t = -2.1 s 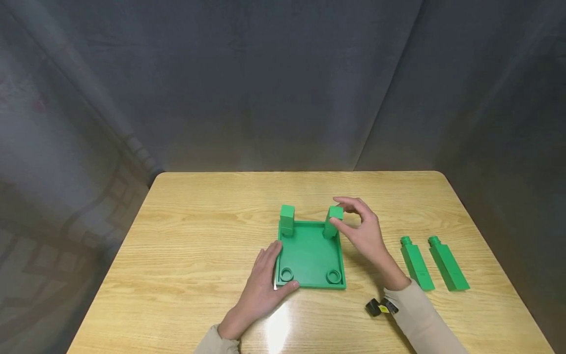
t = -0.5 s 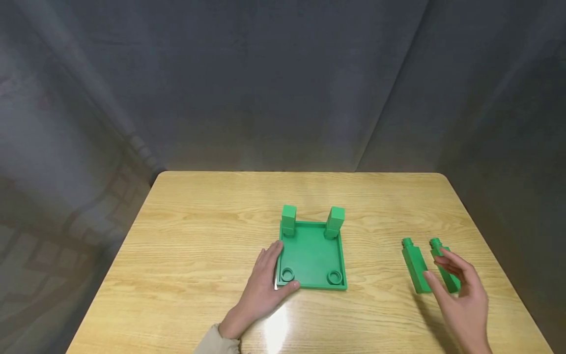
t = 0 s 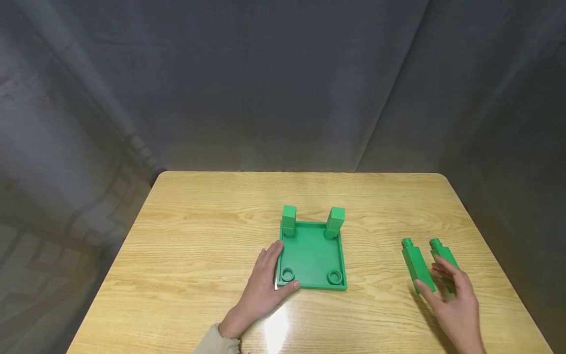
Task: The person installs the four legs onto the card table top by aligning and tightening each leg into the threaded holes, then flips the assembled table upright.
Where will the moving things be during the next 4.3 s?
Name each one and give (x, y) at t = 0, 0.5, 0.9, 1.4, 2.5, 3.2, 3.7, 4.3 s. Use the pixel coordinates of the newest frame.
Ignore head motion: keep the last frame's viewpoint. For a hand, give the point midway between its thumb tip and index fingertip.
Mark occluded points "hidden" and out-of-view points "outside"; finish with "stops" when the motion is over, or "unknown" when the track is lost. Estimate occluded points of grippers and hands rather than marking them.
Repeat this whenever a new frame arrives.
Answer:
green square table leg: (417, 265) (416, 266) (416, 265) (422, 262) (385, 250) (342, 254) (306, 261) (295, 262)
right hand: (433, 272) (425, 279) (432, 279) (450, 272) (399, 244) (347, 246) (306, 254) (292, 259)

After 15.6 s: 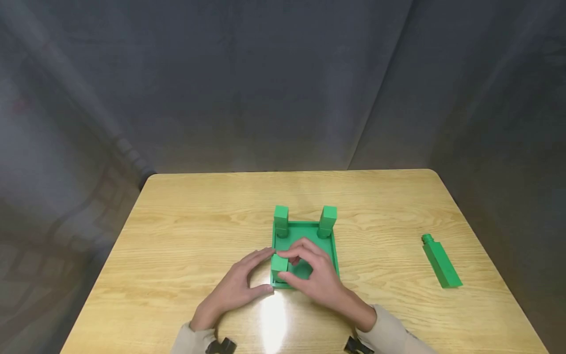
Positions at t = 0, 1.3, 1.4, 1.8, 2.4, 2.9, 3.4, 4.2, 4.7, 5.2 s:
green square table leg: (441, 263) (441, 263) (441, 263) (441, 263) (441, 263) (441, 263) (440, 261) (439, 260) (430, 268) (402, 267)
right hand: (280, 268) (354, 261) (368, 261) (423, 255) (457, 263) (457, 275) (466, 274) (474, 271) (462, 267) (420, 254)

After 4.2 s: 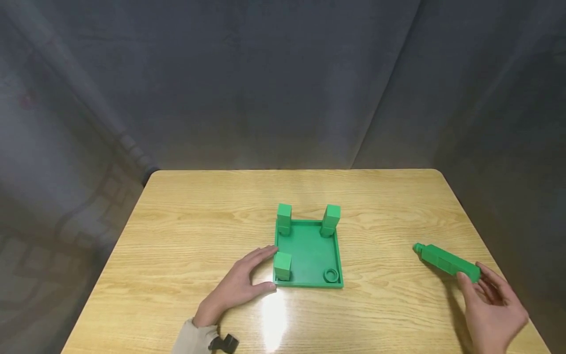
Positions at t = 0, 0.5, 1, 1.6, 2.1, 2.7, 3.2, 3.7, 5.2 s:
green square table leg: (447, 262) (441, 270) (413, 266) (359, 265) (346, 266) (339, 267) stops
right hand: (478, 272) (466, 268) (424, 255) (365, 258) (352, 259) (343, 261) (349, 255) (349, 265) (346, 263)

